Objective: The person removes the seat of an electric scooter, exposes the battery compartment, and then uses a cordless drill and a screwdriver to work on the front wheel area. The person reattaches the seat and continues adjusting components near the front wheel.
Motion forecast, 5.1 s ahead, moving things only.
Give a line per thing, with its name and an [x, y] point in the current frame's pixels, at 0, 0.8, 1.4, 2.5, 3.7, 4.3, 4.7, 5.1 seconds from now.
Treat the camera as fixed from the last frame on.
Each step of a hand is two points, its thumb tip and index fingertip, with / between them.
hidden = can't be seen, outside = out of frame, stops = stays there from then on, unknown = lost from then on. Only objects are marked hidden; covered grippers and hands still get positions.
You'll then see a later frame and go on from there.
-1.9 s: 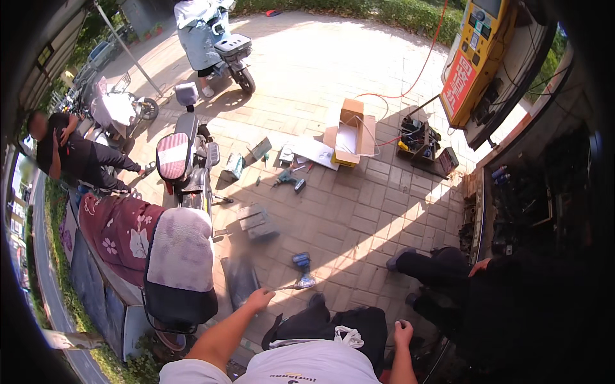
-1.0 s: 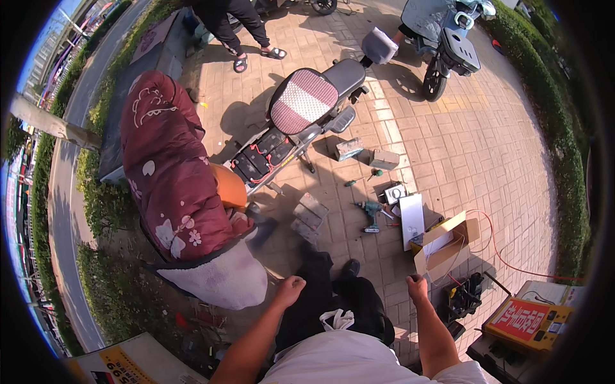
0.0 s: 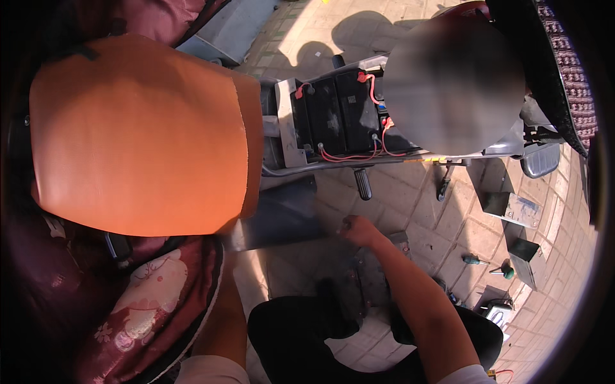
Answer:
black plastic scooter footboard cover: [281, 213] [274, 233] [340, 231] [376, 228] [390, 235] [389, 238] [390, 242] [390, 244]
left hand: [229, 248]/[216, 244] [212, 264]/[208, 258] [263, 273]/[259, 263] [297, 247]/[293, 241] [313, 261]/[326, 256] [311, 262]/[327, 262] [312, 269]/[325, 267] [316, 271]/[328, 268]
right hand: [334, 233]/[341, 225] [325, 232]/[328, 230] [429, 243]/[429, 235] [459, 243]/[465, 236] [466, 253]/[469, 252] [470, 257]/[473, 253] [471, 263]/[475, 259] [472, 265]/[476, 257]

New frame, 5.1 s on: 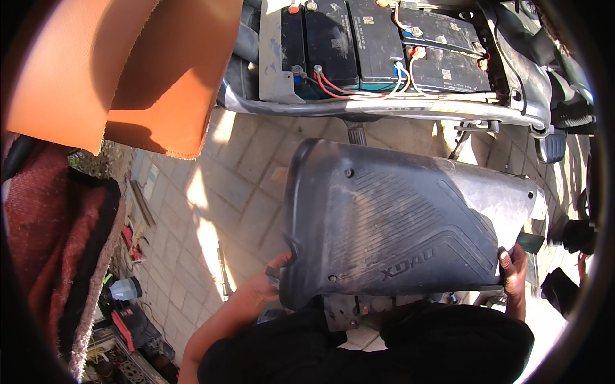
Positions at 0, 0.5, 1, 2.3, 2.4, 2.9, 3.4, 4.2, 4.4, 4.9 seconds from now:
black plastic scooter footboard cover: [402, 225] [402, 218] [410, 222] [241, 252] [247, 251] [292, 250] [349, 239] [350, 246] [350, 243] [467, 189]
left hand: [295, 261]/[311, 257] [247, 255]/[249, 234] [324, 290]/[323, 261] [142, 294]/[138, 280] [146, 294]/[143, 282] [167, 298]/[163, 283] [188, 278]/[183, 266] [213, 280]/[213, 268] [215, 279]/[214, 266] [286, 196]/[288, 180]
right hand: [504, 253]/[499, 245] [504, 244]/[504, 249] [502, 248]/[499, 247] [442, 202]/[441, 199] [432, 191]/[431, 189] [407, 160]/[408, 157] [449, 179]/[452, 174] [452, 197]/[453, 184] [466, 220]/[460, 214] [546, 263]/[548, 244]

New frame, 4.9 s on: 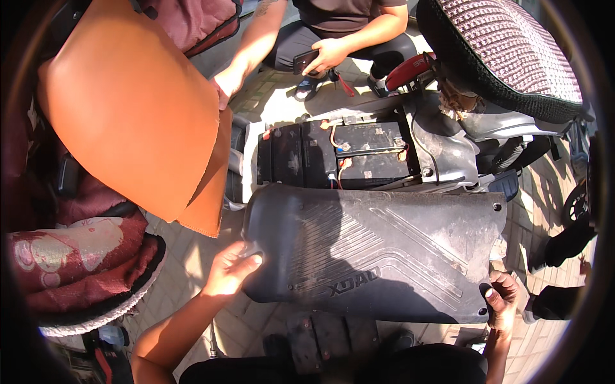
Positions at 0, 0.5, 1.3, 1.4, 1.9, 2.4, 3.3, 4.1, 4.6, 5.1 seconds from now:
black plastic scooter footboard cover: [373, 253] [360, 232] [336, 170] [331, 167] [332, 156] [336, 154] [335, 156] [337, 158] [348, 153] [360, 163]
left hand: [256, 264]/[257, 254] [234, 245]/[237, 232] [209, 182]/[199, 172] [211, 182]/[205, 170] [231, 148]/[218, 138] [233, 141]/[218, 130] [233, 156]/[215, 147] [236, 180]/[214, 158] [347, 198]/[343, 167] [399, 138]/[394, 107]
right hand: [487, 292]/[490, 276] [482, 268]/[485, 255] [438, 172]/[434, 158] [437, 167]/[436, 152] [439, 154]/[439, 141] [426, 153]/[437, 135] [411, 154]/[421, 135] [422, 183]/[428, 161] [423, 201]/[435, 175] [421, 316]/[433, 303]

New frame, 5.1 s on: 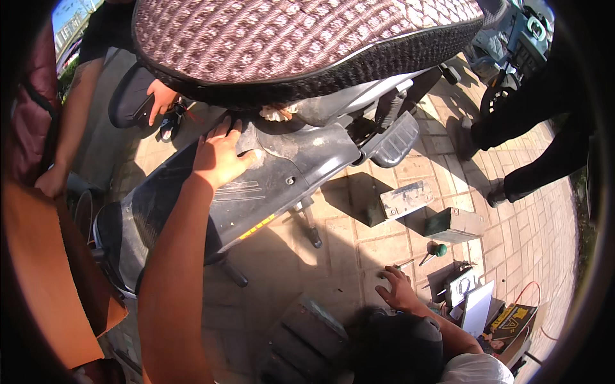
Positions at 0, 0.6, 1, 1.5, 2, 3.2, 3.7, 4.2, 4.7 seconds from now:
black plastic scooter footboard cover: [231, 197] [212, 199] stops
green cordless drill: hidden [416, 320] [437, 305] [405, 206] [332, 184] [310, 165] [315, 160] [314, 158] [315, 154]
left hand: [252, 155]/[236, 123] [210, 219]/[198, 191] [223, 253]/[201, 219] [233, 249]/[208, 216] stops
right hand: [379, 292]/[384, 274] [411, 339]/[425, 329] [427, 324]/[429, 310] [397, 244]/[396, 209] [332, 218]/[332, 185] [317, 200]/[312, 177] [322, 193]/[324, 170] [322, 190]/[323, 167] [320, 183]/[322, 164]

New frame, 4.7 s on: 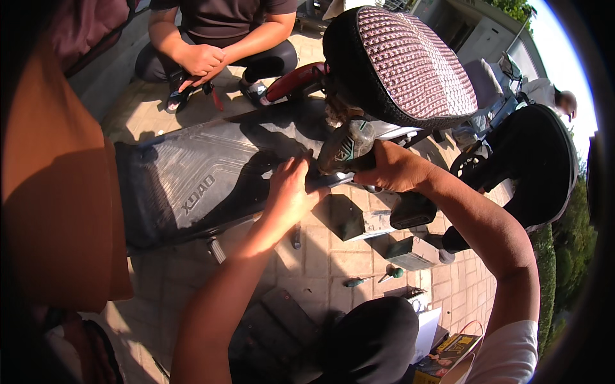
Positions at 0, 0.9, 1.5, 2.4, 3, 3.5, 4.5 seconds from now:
green cordless drill: [357, 156] [379, 155] [356, 205] [307, 94] [308, 91] stops
left hand: [320, 192]/[305, 155] [228, 190]/[213, 172] [305, 215]/[293, 188] [237, 191]/[219, 166] [237, 191]/[218, 167] [239, 195]/[219, 167] [214, 182]/[191, 157]
right hand: [357, 176]/[357, 166] [374, 180]/[362, 152] [344, 231]/[335, 210] [293, 102]/[303, 104] [290, 100]/[299, 102] [294, 82]/[299, 91] [296, 83]/[296, 88]

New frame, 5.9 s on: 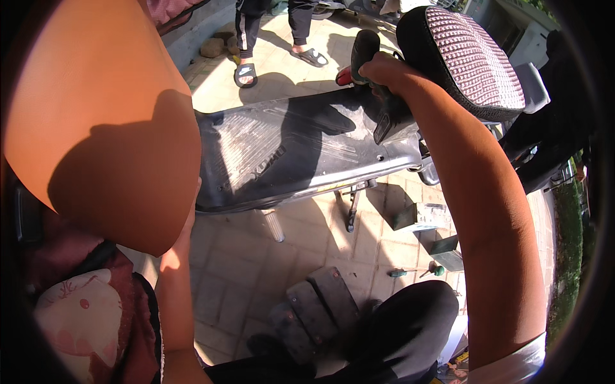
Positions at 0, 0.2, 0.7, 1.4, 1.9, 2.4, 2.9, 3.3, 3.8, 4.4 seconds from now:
green cordless drill: [371, 72] [373, 69] [246, 157] [229, 174] [227, 176] [302, 207] [297, 205] [230, 182] [234, 170] [290, 203]
left hand: [196, 179]/[175, 170] [203, 178]/[183, 168] [202, 173]/[180, 156] [197, 177]/[182, 159] [197, 179]/[183, 160] [198, 177]/[181, 158] [198, 174]/[177, 157] [200, 174]/[180, 157] [198, 172]/[177, 154] [195, 176]/[173, 159]
right hand: [362, 77]/[366, 80] [364, 74]/[369, 78] [252, 178]/[263, 156] [229, 192]/[240, 173] [229, 195]/[237, 172] [222, 180]/[224, 168] [219, 178]/[223, 175] [246, 200]/[254, 177] [239, 190]/[243, 167] [215, 181]/[214, 176]

